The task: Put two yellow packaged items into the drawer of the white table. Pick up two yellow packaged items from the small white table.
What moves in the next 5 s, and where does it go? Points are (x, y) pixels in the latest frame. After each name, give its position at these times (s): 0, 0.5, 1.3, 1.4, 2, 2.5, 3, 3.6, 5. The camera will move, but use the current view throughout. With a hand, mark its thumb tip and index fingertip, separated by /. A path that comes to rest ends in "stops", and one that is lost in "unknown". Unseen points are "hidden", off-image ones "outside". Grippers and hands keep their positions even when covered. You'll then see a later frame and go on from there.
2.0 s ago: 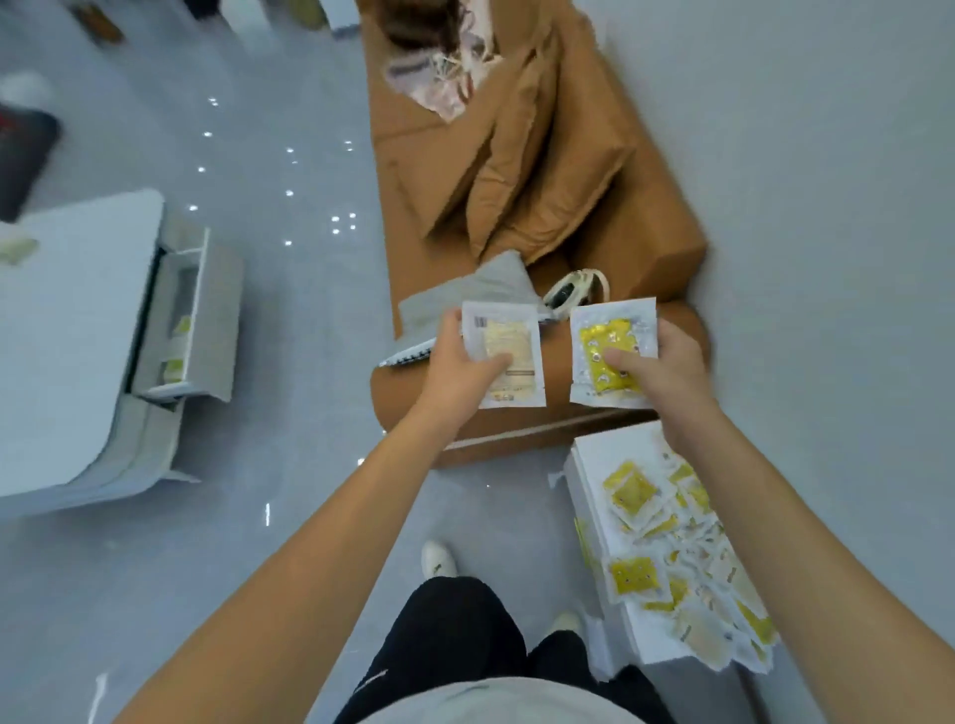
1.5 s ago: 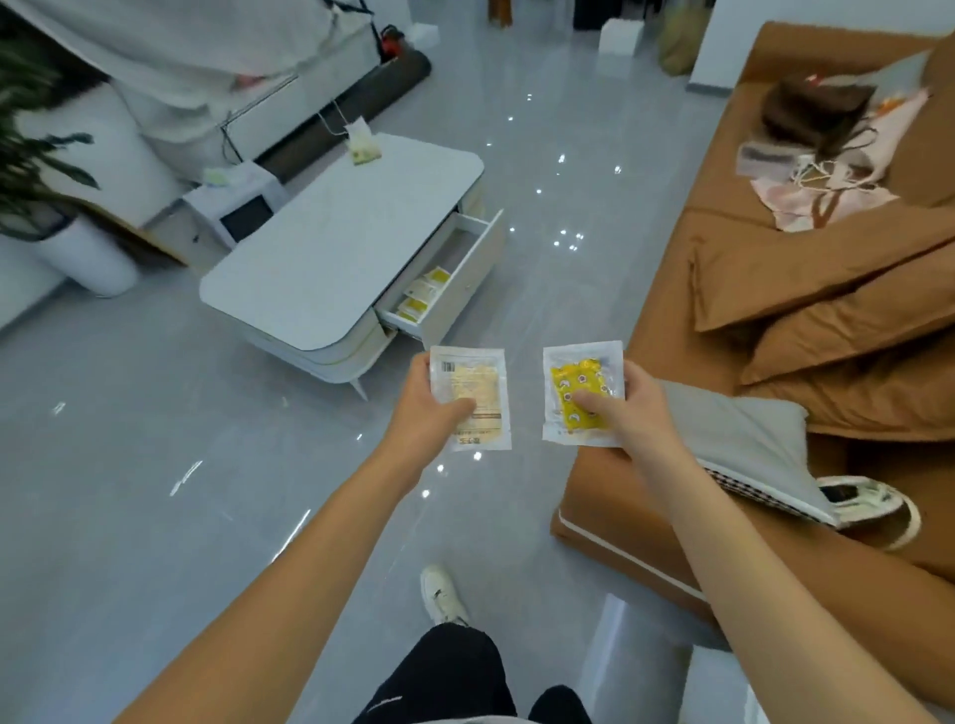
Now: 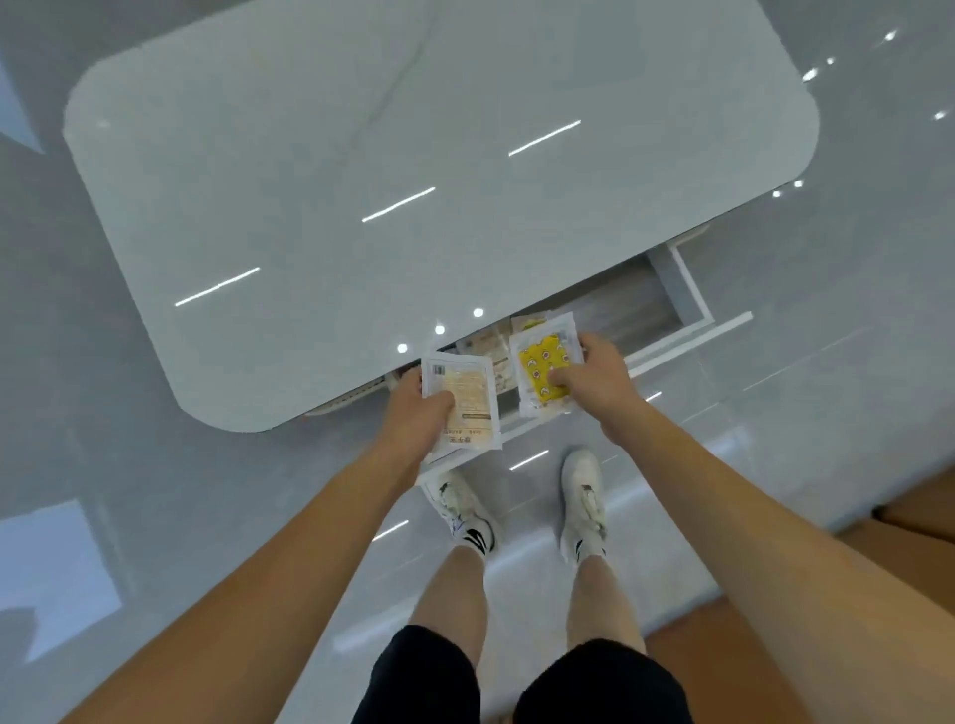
white packet with beige label: (463, 402) (473, 383) (456, 429) (456, 429) hidden hidden hidden hidden hidden
yellow packet with white border: (546, 364) (517, 359) hidden hidden hidden hidden hidden hidden hidden
left hand: (446, 403)/(458, 379) (463, 395)/(459, 375) (347, 472)/(302, 400) (263, 617)/(182, 513) unknown
right hand: (550, 378)/(553, 351) (527, 365)/(524, 344) (441, 390)/(417, 339) (368, 501)/(329, 422) unknown

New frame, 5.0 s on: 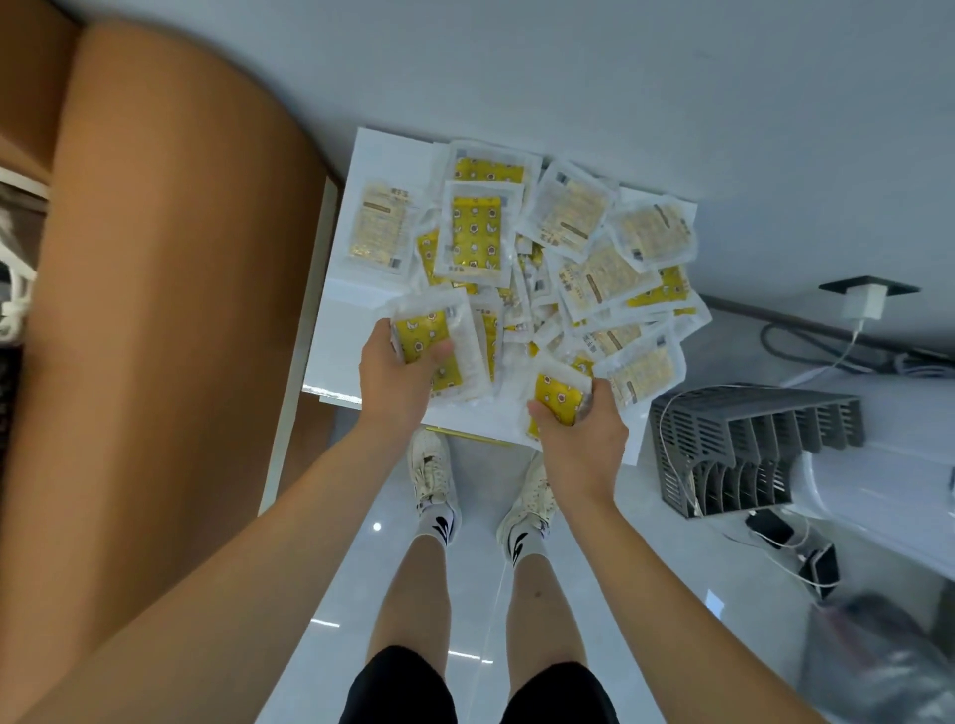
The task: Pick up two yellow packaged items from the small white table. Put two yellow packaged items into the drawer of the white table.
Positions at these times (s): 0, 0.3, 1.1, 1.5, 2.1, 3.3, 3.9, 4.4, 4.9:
yellow packet with white border: (434, 345) (380, 335) hidden hidden outside outside hidden hidden hidden
yellow packet with white border: (557, 400) (543, 332) hidden hidden outside outside hidden hidden hidden
left hand: (450, 343)/(426, 328) (378, 324)/(362, 304) unknown
right hand: (533, 402)/(564, 394) (507, 339)/(548, 289) unknown

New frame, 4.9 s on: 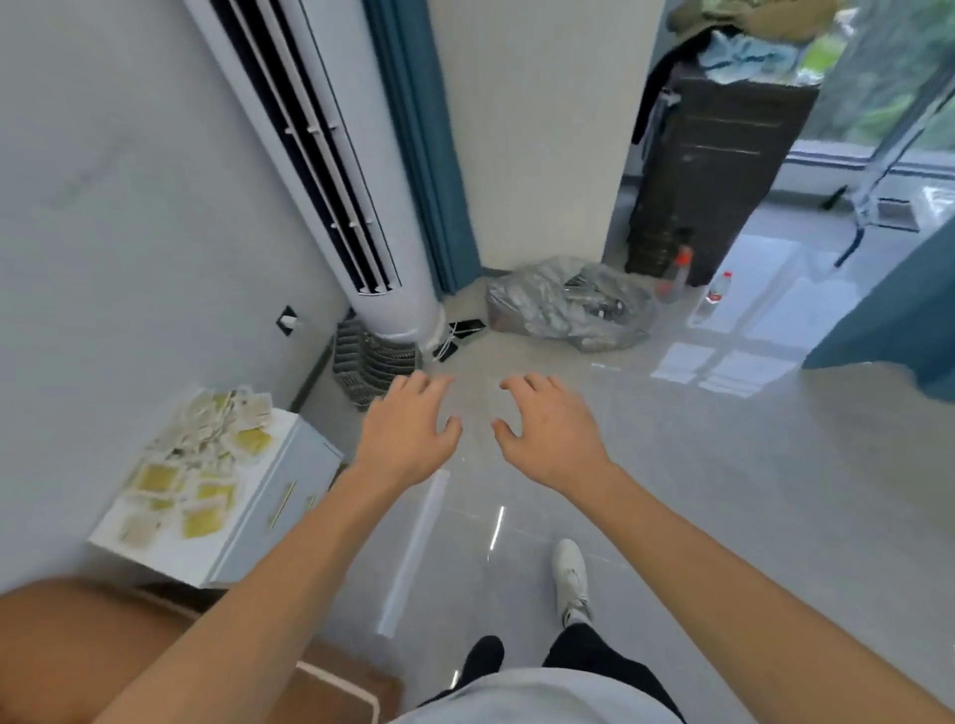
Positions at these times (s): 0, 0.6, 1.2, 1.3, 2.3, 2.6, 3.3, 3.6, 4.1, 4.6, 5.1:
yellow packet with white border: hidden hidden (161, 404) (171, 405) (148, 438) (40, 458) outside outside outside outside outside
white packet with beige label: hidden (185, 354) (206, 395) (220, 404) (202, 400) (83, 402) outside outside outside outside outside
left hand: (455, 415)/(448, 377) (189, 427)/(164, 421) (168, 417)/(150, 420) (184, 413)/(166, 415) (156, 451)/(157, 452) (45, 469)/(55, 470) outside outside outside outside outside
right hand: (496, 418)/(507, 387) (226, 377)/(222, 361) (212, 401)/(218, 386) (223, 409)/(233, 388) (208, 408)/(197, 400) (89, 411)/(74, 408) outside outside outside outside outside

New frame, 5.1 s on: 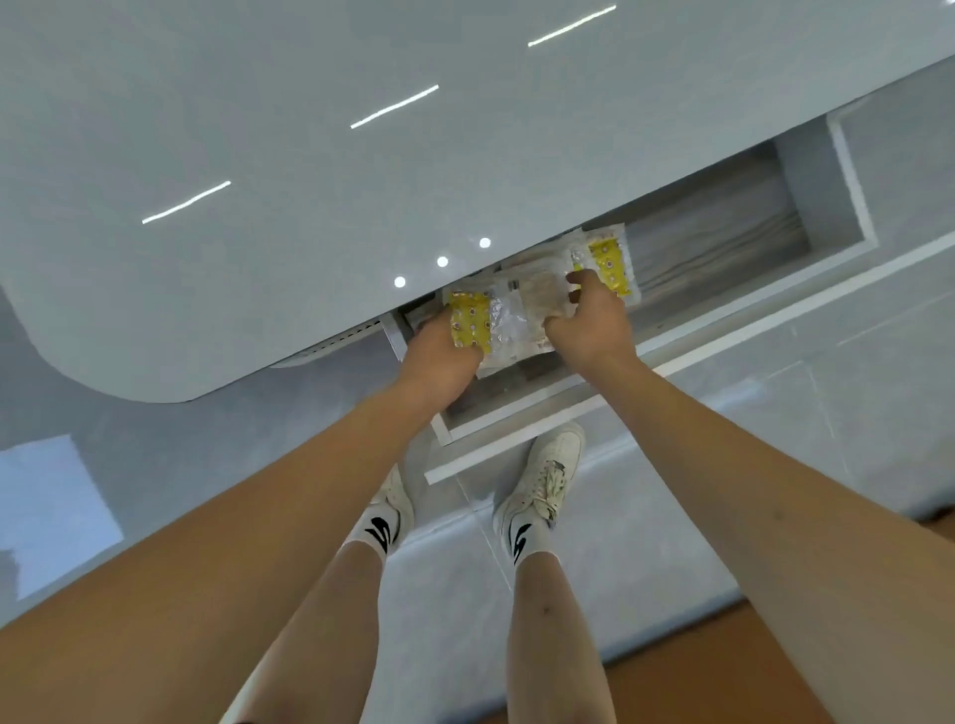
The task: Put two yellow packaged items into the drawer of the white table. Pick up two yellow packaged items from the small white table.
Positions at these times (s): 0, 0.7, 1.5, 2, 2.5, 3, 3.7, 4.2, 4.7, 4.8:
yellow packet with white border: (475, 322) (451, 363) stops
white packet with beige label: (536, 306) (540, 329) stops

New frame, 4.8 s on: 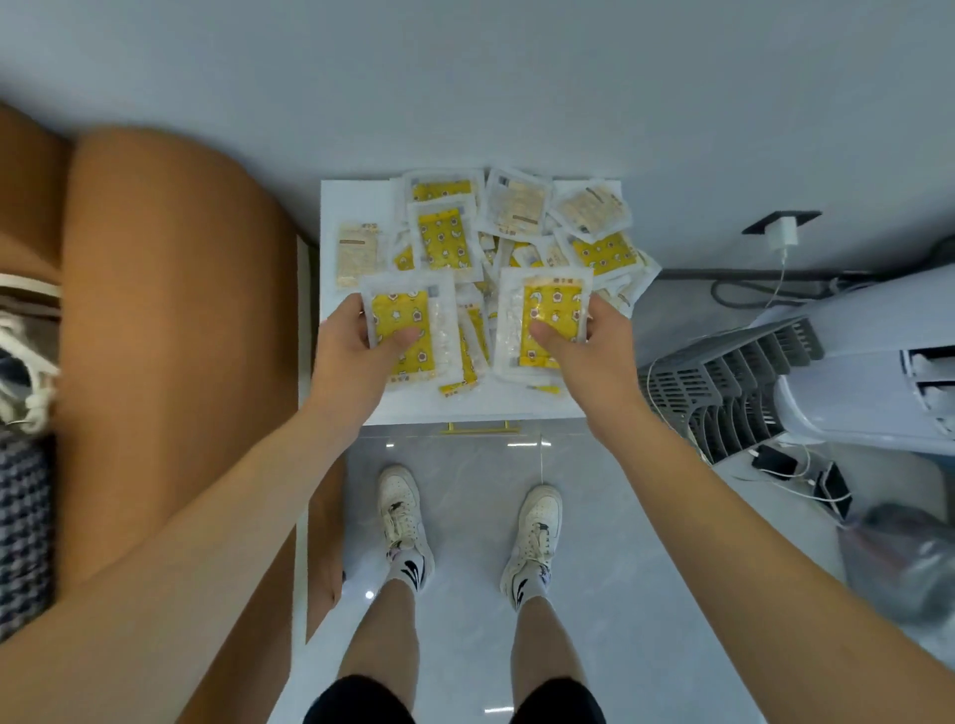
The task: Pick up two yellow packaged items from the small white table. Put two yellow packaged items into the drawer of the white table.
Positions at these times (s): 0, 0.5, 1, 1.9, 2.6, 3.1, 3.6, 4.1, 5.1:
yellow packet with white border: (409, 327) outside hidden outside outside outside stops
yellow packet with white border: (545, 321) hidden hidden hidden outside outside hidden hidden hidden

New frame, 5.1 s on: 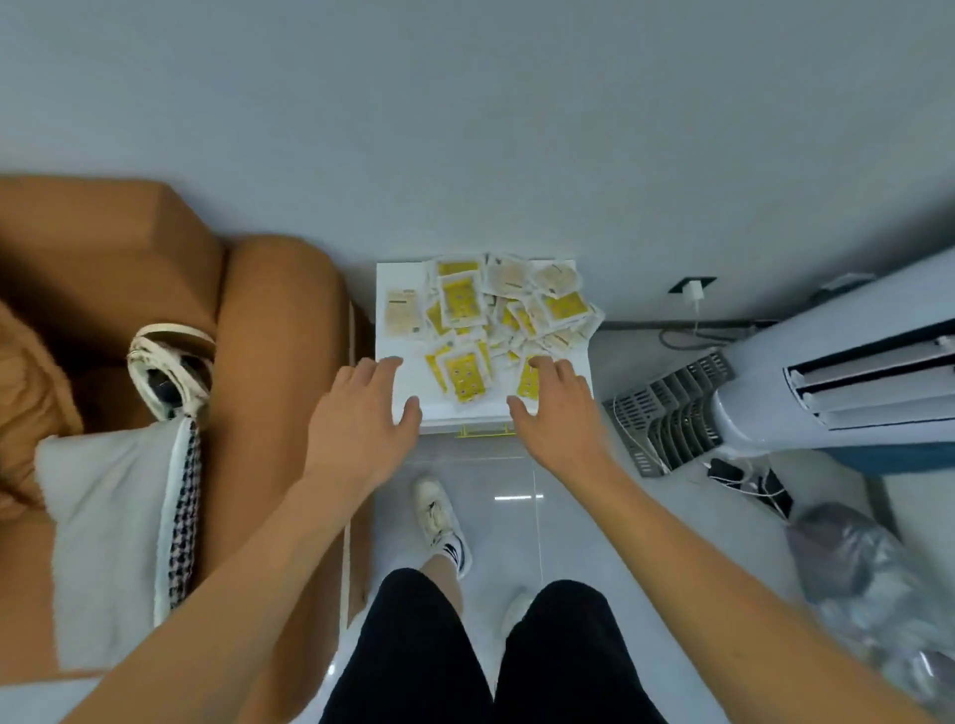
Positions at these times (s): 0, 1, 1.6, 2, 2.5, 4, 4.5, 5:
yellow packet with white border: (466, 373) (460, 372) (453, 375) (340, 413) outside outside outside hidden
yellow packet with white border: (531, 379) (543, 372) (529, 367) (422, 348) outside outside outside hidden
left hand: (410, 396)/(396, 360) (485, 379)/(438, 378) (463, 382)/(455, 365) (355, 419)/(321, 397) outside outside outside unknown
right hand: (512, 397)/(532, 366) (521, 386)/(568, 365) (522, 379)/(530, 371) (417, 366)/(426, 325) outside outside outside unknown

